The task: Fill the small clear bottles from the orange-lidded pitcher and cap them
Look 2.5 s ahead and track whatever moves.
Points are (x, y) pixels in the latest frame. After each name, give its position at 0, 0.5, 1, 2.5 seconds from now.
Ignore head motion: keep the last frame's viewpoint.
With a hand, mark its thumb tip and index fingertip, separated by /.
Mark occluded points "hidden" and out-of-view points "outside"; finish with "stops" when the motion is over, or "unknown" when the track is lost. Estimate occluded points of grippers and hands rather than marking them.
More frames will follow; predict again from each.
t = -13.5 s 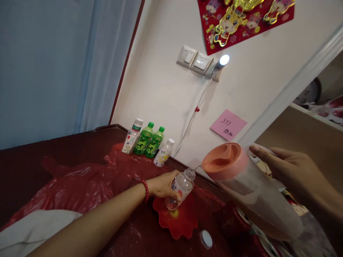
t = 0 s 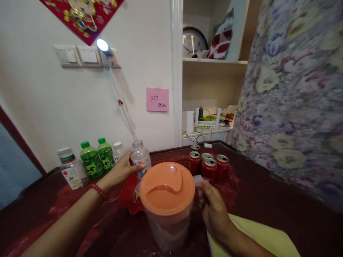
orange-lidded pitcher: (168, 206) (168, 194) stops
small clear bottle with peach label: (141, 160) (152, 153) (153, 152) (154, 146)
left hand: (145, 163)/(141, 153) (152, 159)/(146, 150) (157, 159)/(154, 150) (161, 160)/(164, 146)
right hand: (204, 180)/(201, 198) (181, 189)/(184, 186) unknown

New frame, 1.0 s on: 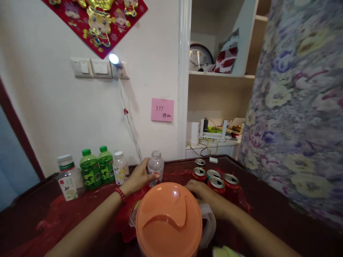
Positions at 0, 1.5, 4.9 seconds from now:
small clear bottle with peach label: (155, 168) (167, 164) (171, 180)
white bottle cap: hidden (168, 152) (162, 162)
white bottle cap: (118, 154) (118, 154) (127, 157)
left hand: (158, 175)/(156, 163) (163, 177)/(167, 161) (126, 173)/(120, 160)

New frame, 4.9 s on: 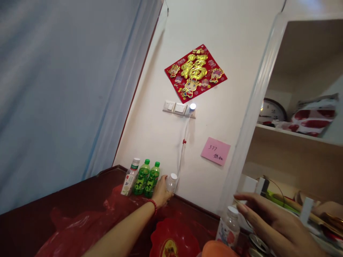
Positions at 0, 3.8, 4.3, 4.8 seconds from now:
orange-lidded pitcher: (219, 251) hidden (227, 227) (223, 219)
small clear bottle with yellow label: (170, 188) (171, 220) stops
left hand: (171, 193)/(170, 177) (179, 241)/(179, 214) stops

